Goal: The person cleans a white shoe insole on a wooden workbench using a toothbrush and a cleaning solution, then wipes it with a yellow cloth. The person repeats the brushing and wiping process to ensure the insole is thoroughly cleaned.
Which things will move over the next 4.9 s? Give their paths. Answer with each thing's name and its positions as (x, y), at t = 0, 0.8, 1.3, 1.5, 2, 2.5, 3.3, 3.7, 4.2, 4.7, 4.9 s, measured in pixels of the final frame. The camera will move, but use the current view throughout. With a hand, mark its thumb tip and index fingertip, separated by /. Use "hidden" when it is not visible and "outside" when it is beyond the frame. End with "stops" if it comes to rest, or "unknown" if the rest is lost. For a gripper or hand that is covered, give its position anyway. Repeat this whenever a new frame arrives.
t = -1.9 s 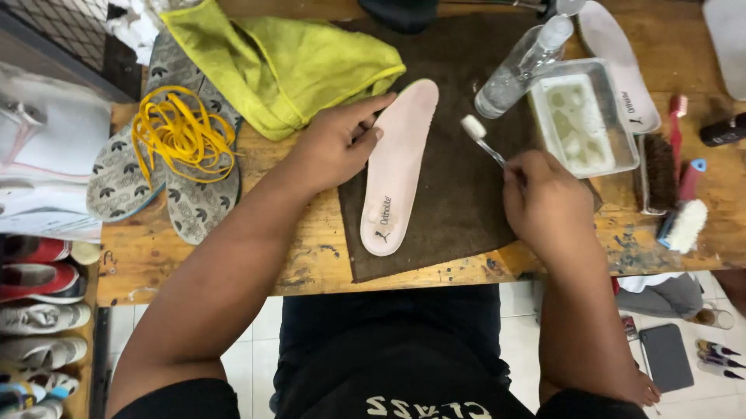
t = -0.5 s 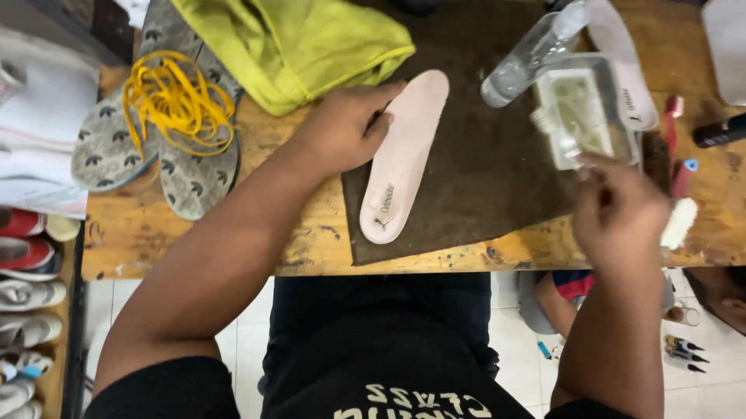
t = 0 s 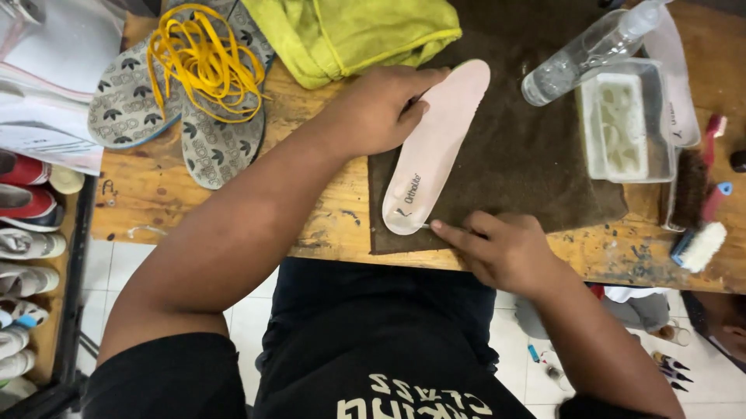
clear toothbrush with white bristles: (436, 228) (443, 234) (460, 198) (461, 196) (439, 224) (450, 202) (440, 206) (436, 208) (441, 187) (421, 220) (423, 219)
right hand: (453, 241)/(437, 225) (466, 245)/(445, 232) (490, 211)/(466, 196) (487, 209)/(467, 193) (456, 238)/(437, 221) (479, 214)/(449, 198) (467, 214)/(435, 202) (462, 214)/(431, 201) (468, 200)/(438, 180) (446, 229)/(420, 214) (455, 227)/(422, 213)

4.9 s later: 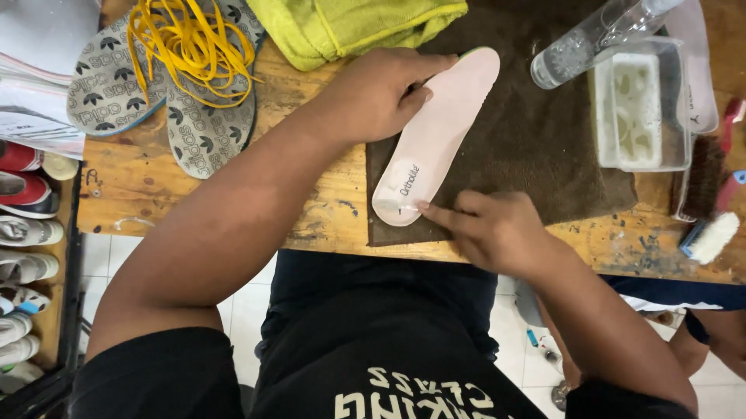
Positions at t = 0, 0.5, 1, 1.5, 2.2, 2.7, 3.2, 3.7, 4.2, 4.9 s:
clear toothbrush with white bristles: (423, 209) (441, 178) (431, 196) (432, 200) (444, 179) (423, 204) (439, 167) (419, 199) (434, 189) (564, 174)
right hand: (456, 218)/(422, 204) (465, 190)/(438, 172) (455, 213)/(427, 190) (451, 208)/(427, 193) (480, 192)/(442, 170) (446, 209)/(418, 199) (468, 179)/(438, 161) (440, 210)/(414, 193) (463, 197)/(431, 186) (582, 194)/(572, 185)

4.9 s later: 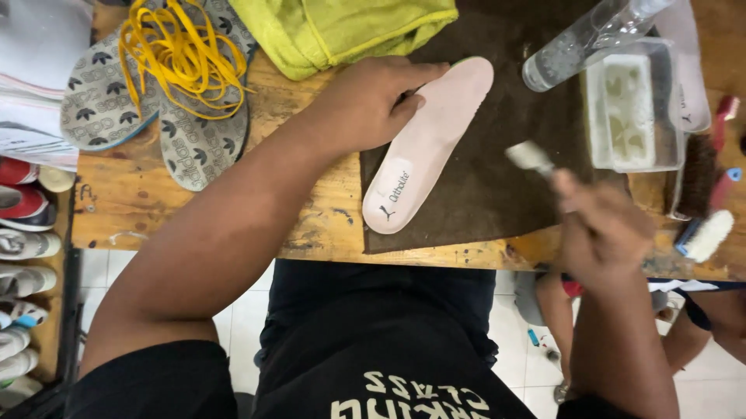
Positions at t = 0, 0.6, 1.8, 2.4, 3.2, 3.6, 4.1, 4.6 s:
clear toothbrush with white bristles: (555, 176) (659, 129) (651, 120) (430, 210) (411, 213) (404, 218) (422, 189) (427, 199)
right hand: (574, 195)/(563, 187) (674, 162)/(659, 129) (667, 147)/(651, 116) (452, 236)/(429, 208) (435, 224)/(407, 208) (428, 228)/(401, 213) (448, 202)/(418, 184) (460, 217)/(425, 195)

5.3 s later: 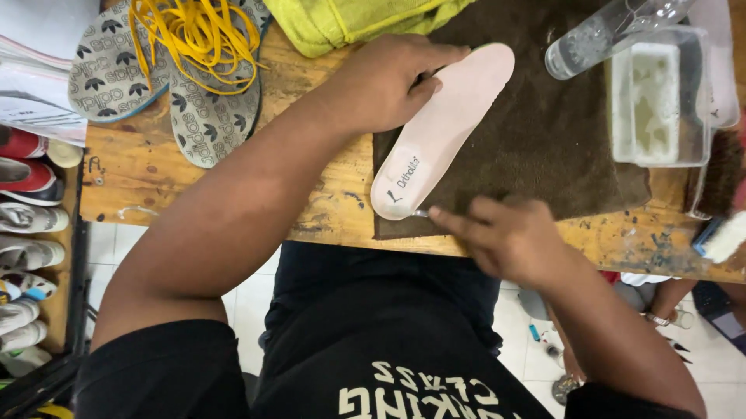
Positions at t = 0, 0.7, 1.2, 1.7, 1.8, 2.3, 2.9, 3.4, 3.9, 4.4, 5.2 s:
clear toothbrush with white bristles: (431, 215) (450, 169) (433, 187) (429, 190) (439, 172) (416, 204) (421, 203) (430, 206) (465, 169) (437, 199) (456, 174)
right hand: (454, 225)/(434, 212) (483, 187)/(446, 158) (463, 200)/(429, 178) (459, 204)/(423, 183) (472, 189)/(438, 165) (441, 214)/(413, 196) (447, 216)/(416, 196) (459, 220)/(437, 202) (500, 191)/(471, 167) (468, 221)/(440, 196) (491, 193)/(461, 171)

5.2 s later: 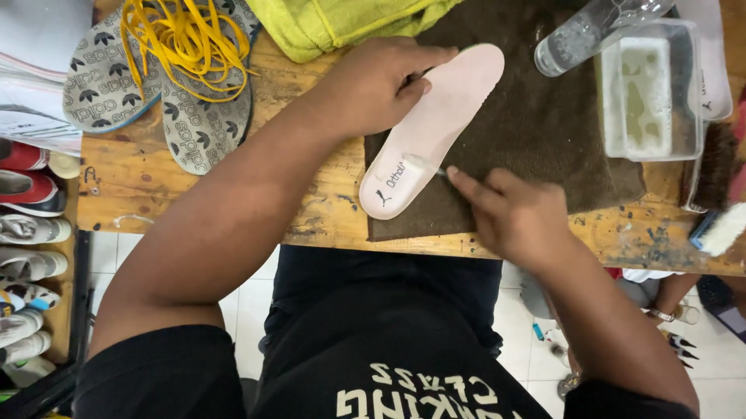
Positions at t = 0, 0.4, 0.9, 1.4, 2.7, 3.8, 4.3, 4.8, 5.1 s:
clear toothbrush with white bristles: (449, 175) (453, 171) (620, 168) (662, 137) (432, 203) (440, 205) (441, 186) (437, 181) (412, 212)
right hand: (484, 193)/(453, 171) (492, 190)/(460, 170) (626, 192)/(626, 170) (681, 173)/(665, 140) (463, 215)/(439, 199) (475, 217)/(448, 200) (480, 205)/(447, 185) (470, 203)/(437, 180) (439, 226)/(416, 207)

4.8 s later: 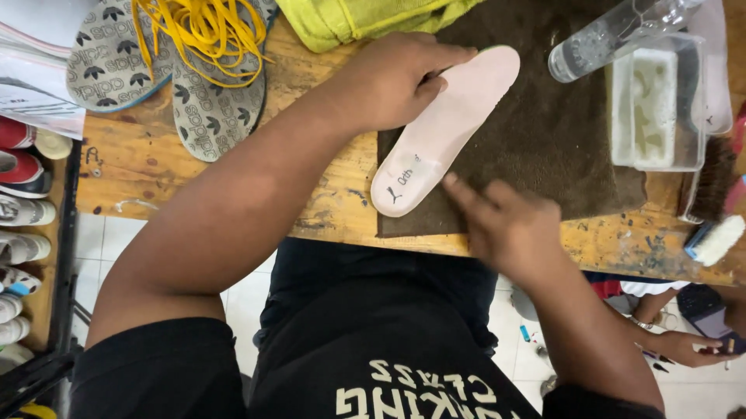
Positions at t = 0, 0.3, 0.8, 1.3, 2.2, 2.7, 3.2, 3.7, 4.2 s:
clear toothbrush with white bristles: (449, 180) (422, 210) (440, 171) (429, 181) (422, 207) (427, 212) (458, 179) (461, 185) (437, 208)
right hand: (480, 204)/(449, 179) (447, 225)/(426, 206) (472, 194)/(438, 166) (463, 197)/(426, 172) (442, 224)/(421, 203) (450, 228)/(431, 209) (496, 200)/(465, 176) (491, 204)/(467, 180) (464, 225)/(444, 206)

